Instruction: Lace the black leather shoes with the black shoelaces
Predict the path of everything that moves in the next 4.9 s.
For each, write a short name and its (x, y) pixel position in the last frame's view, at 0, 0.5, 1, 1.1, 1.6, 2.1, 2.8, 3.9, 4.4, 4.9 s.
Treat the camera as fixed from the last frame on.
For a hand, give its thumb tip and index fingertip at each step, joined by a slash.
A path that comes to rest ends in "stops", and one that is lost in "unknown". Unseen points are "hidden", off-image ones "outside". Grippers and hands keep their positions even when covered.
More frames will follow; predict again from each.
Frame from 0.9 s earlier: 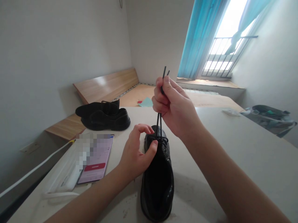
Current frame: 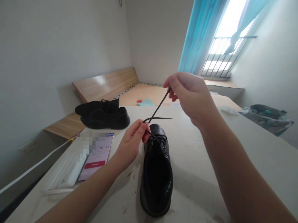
black shoelace: (154, 116) (148, 128) (149, 130) (149, 130) (146, 128) (150, 129) (155, 137) (158, 140) (163, 137) (159, 135)
left hand: (146, 123)/(148, 133) (144, 120)/(145, 124) (149, 125)/(150, 126) (149, 126)/(150, 126) (145, 123)/(145, 119) (147, 127)/(152, 126) (135, 127)/(127, 137) (150, 142)/(144, 149) (156, 134)/(159, 137) (159, 136)/(159, 136)
right hand: (170, 77)/(166, 89) (156, 152)/(165, 157) (155, 143)/(160, 143) (153, 144)/(161, 142) (148, 137)/(162, 140) (153, 129)/(150, 134) (173, 123)/(177, 127) (167, 145)/(172, 153) (170, 135)/(165, 139) (161, 138)/(158, 138)

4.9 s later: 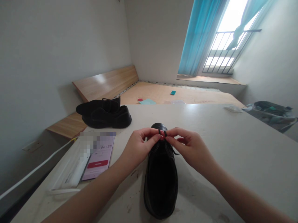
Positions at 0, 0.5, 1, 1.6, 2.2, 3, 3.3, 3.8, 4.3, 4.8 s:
black shoelace: (163, 134) (163, 135) (165, 137) (164, 136) (166, 139) stops
left hand: (163, 135)/(163, 135) (164, 133)/(164, 134) (165, 139)/(165, 137) (164, 136)/(164, 134) (162, 142)/(167, 140) (161, 143)/(160, 145) (162, 143)/(159, 146) (162, 141)/(154, 146) (159, 139)/(151, 142) (159, 137)/(146, 146)
right hand: (165, 137)/(161, 137) (168, 140)/(164, 138) (167, 137)/(165, 135) (166, 144)/(163, 144) (166, 141)/(164, 139) (165, 139)/(165, 143) (169, 136)/(171, 141) (169, 135)/(172, 143) (173, 141)/(176, 144) (176, 144)/(178, 145)

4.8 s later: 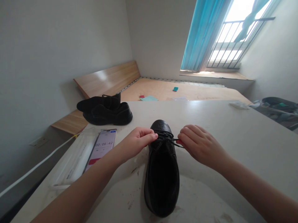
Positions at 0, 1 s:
left hand: (160, 135)/(147, 143) (158, 129)/(152, 141)
right hand: (178, 142)/(180, 143) (154, 193)/(165, 183)

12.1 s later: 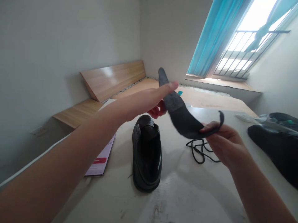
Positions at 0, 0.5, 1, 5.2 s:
black leather shoe: (147, 153) (147, 153) (147, 155) (175, 180)
black insole: (183, 118) (172, 137) (185, 150) hidden
right hand: (206, 134)/(206, 131) (174, 149)/(181, 119) (179, 138)/(180, 141) (163, 201)/(185, 206)

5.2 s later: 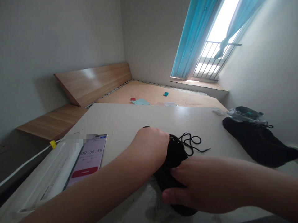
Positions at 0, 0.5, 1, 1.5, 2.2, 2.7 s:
black leather shoe: (172, 173) (171, 172) (166, 167) (167, 167) (168, 167) (170, 168)
smartphone with lit screen: (88, 161) (88, 161) (88, 161) (93, 166) (93, 165) (88, 166)
left hand: (165, 145)/(162, 146) (166, 143)/(162, 147) (115, 128)/(99, 129) (112, 152)/(104, 138) (114, 147)/(105, 135) (107, 146)/(99, 140)
right hand: (164, 194)/(183, 196) (196, 215)/(189, 197) (202, 204)/(193, 204) (202, 203)/(194, 202) (201, 205)/(195, 203) (197, 204)/(180, 198)

